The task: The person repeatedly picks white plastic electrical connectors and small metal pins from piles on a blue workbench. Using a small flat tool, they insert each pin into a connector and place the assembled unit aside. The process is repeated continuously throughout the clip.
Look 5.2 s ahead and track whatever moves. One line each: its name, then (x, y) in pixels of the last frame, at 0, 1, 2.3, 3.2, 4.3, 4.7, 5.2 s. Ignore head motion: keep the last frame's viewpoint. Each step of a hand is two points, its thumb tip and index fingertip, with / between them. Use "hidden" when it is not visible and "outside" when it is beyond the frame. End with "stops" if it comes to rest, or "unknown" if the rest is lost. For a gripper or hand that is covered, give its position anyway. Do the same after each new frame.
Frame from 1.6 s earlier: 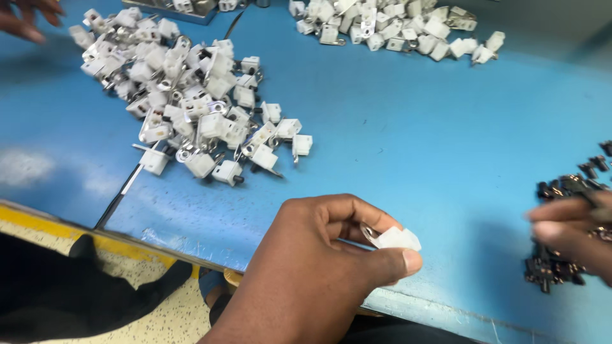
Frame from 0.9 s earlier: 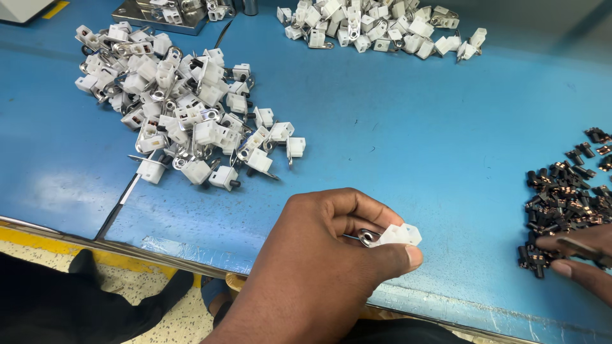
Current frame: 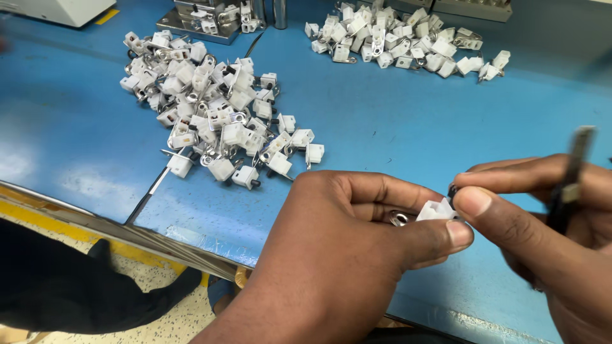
metal tweezers: (571, 180) (508, 113) (609, 268) (538, 189) (542, 146) (520, 147) (488, 130)
white plastic connector: (435, 213) (412, 211) (308, 126) stops
white plastic connector: hidden hidden (409, 236) (405, 235) (434, 233) (439, 221) (375, 164)
black and copper pin: (453, 192) (428, 205) hidden hidden hidden hidden hidden
black and copper pin: hidden hidden hidden (480, 217) (442, 228) (448, 216) hidden
left hand: (456, 234)/(438, 229) (435, 223)/(418, 217) (433, 256)/(417, 250) (430, 263)/(411, 248) (465, 271)/(432, 258) (471, 255)/(435, 246) (392, 176)/(381, 176)
right hand: (469, 193)/(475, 176) (495, 103)/(479, 97) (532, 295)/(548, 274) (492, 216)/(484, 213) (559, 129)/(549, 122) (519, 121)/(492, 118) (489, 71)/(487, 64)

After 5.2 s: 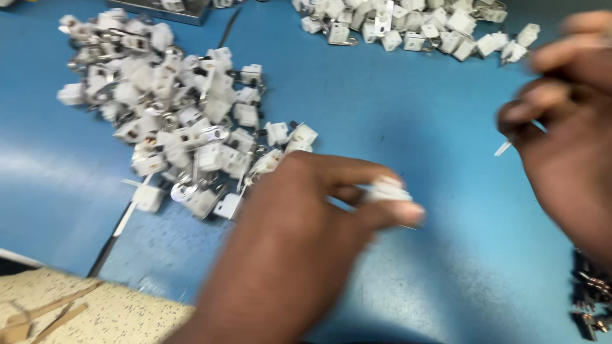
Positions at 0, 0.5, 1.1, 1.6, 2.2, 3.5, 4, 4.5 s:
metal tweezers: (521, 136) (485, 10) outside (569, 255) (588, 263) (595, 204) (547, 177) hidden
white plastic connector: (389, 192) (295, 132) stops
white plastic connector: hidden (446, 23) (437, 291) outside (450, 342) (458, 316) (435, 274) (323, 177)
black and copper pin: hidden hidden hidden hidden (553, 272) (463, 301) (442, 260) hidden
left hand: (412, 211)/(395, 201) (318, 149)/(296, 123) (479, 312)/(436, 305) outside/(455, 341) outside outside/(448, 315) (466, 306)/(427, 282) (349, 194)/(312, 190)
right hand: (531, 62)/(526, 50) (441, 43)/(459, 48) (575, 297)/(595, 286) (536, 281)/(551, 274) (546, 286)/(547, 256) outside (551, 121)/(519, 107) (459, 79)/(459, 80)

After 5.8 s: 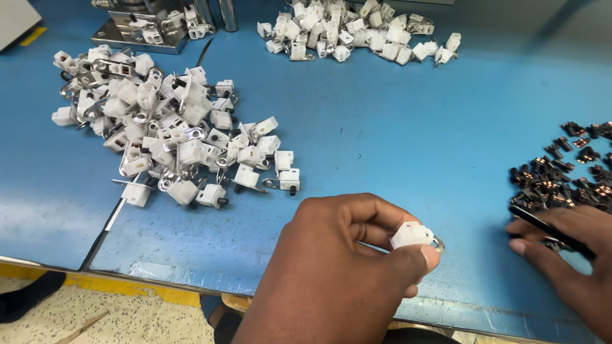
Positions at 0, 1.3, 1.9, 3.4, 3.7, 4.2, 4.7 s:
metal tweezers: (552, 231) (467, 126) (423, 65) (531, 169) (475, 172) (492, 98) (456, 84)
white plastic connector: (412, 236) (387, 226) (298, 164) (272, 149) stops
white plastic connector: hidden hidden hidden (403, 228) (383, 208) (379, 208) (379, 201)
black and copper pin: hidden hidden hidden (470, 202) (444, 202) (383, 201) (387, 197)
left hand: (432, 252)/(416, 252) (412, 245)/(396, 245) (306, 186)/(283, 186) (433, 247)/(409, 250) (408, 218)/(391, 235) (408, 225)/(379, 227) (415, 217)/(393, 225)
right hand: (510, 242)/(512, 226) (480, 101)/(471, 85) (415, 81)/(417, 80) (471, 196)/(475, 188) (415, 199)/(419, 181) (507, 97)/(493, 86) (436, 87)/(422, 85)

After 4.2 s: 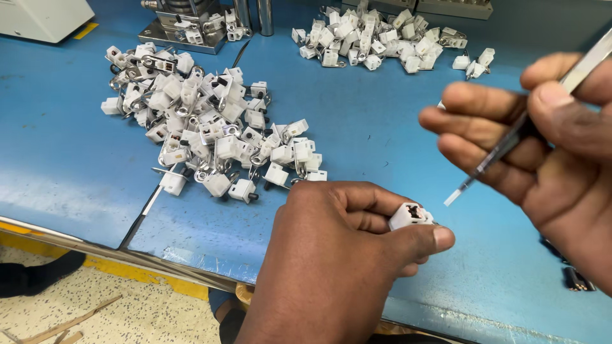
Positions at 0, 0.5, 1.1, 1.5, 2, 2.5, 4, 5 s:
metal tweezers: (531, 117) (502, 101) (498, 107) (445, 106) (461, 188) outside (576, 219) (536, 167)
white plastic connector: (410, 217) (410, 210) (411, 190) (305, 128) (304, 140) (303, 153) stops
white plastic connector: (439, 111) (439, 111) (439, 111) (442, 114) (426, 206) (465, 272) (453, 251) (429, 240)
black and copper pin: hidden hidden hidden hidden hidden (571, 280) (463, 226) hidden
left hand: (439, 237)/(407, 236) (446, 229)/(420, 236) (448, 202)/(434, 179) (326, 143)/(307, 130) (360, 176)/(335, 137) (476, 292)/(466, 272) (503, 277)/(462, 262) (462, 261)/(443, 248)
right hand: (547, 116)/(533, 105) (482, 103)/(464, 100) (466, 107)/(456, 108) (433, 127)/(455, 124) (420, 207)/(435, 217) (562, 290)/(566, 269) (488, 237)/(492, 220) (500, 162)/(469, 165)

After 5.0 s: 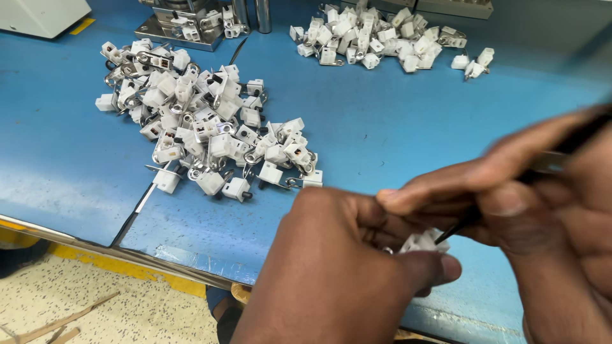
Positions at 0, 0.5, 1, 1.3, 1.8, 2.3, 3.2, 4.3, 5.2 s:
metal tweezers: (531, 172) (431, 58) (464, 212) outside (506, 220) (530, 192) (529, 91) (428, 155) (588, 106)
white plastic connector: hidden (414, 64) (402, 213) (432, 257) (432, 246) (407, 226) (422, 195) hidden (291, 110)
white plastic connector: hidden hidden (475, 68) (475, 68) (475, 68) (475, 68) (475, 68) (403, 172) (420, 211)
black and copper pin: hidden hidden hidden hidden (463, 232) (432, 206) (439, 191) hidden hidden
left hand: (455, 265)/(437, 252) (269, 135)/(255, 97) (425, 212)/(399, 204) (449, 271)/(425, 274) (456, 267)/(438, 253) (433, 241)/(414, 236) (442, 218)/(425, 212) (371, 151)/(351, 140) (437, 231)/(415, 229)
right hand: (494, 166)/(464, 169) (410, 76)/(425, 86) (435, 240)/(428, 218) (550, 253)/(554, 236) (483, 251)/(490, 231) (450, 207)/(444, 188) (519, 96)/(512, 81) (412, 187)/(408, 152) (524, 172)/(525, 165)

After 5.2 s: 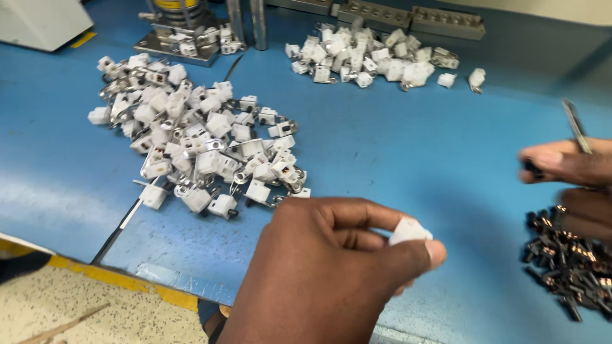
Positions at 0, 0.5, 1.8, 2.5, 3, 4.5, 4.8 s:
metal tweezers: (578, 129) (486, 208) (459, 72) (580, 169) (585, 127) (512, 153) (480, 144)
white plastic connector: (410, 232) (402, 198) (279, 193) stops
white plastic connector: (447, 80) (447, 80) (447, 84) (387, 229) (401, 239) (411, 238) (407, 238)
left hand: (424, 255)/(403, 252) (423, 218)/(396, 221) (276, 154)/(251, 154) (403, 247)/(389, 255) (430, 256)/(412, 261) (438, 267)/(416, 264) (433, 265)/(418, 260)
right hand: (517, 192)/(518, 185) (439, 210)/(437, 199) (448, 88)/(464, 70) (523, 187)/(524, 180) (527, 155)/(523, 150) (467, 113)/(449, 109) (471, 157)/(452, 154)

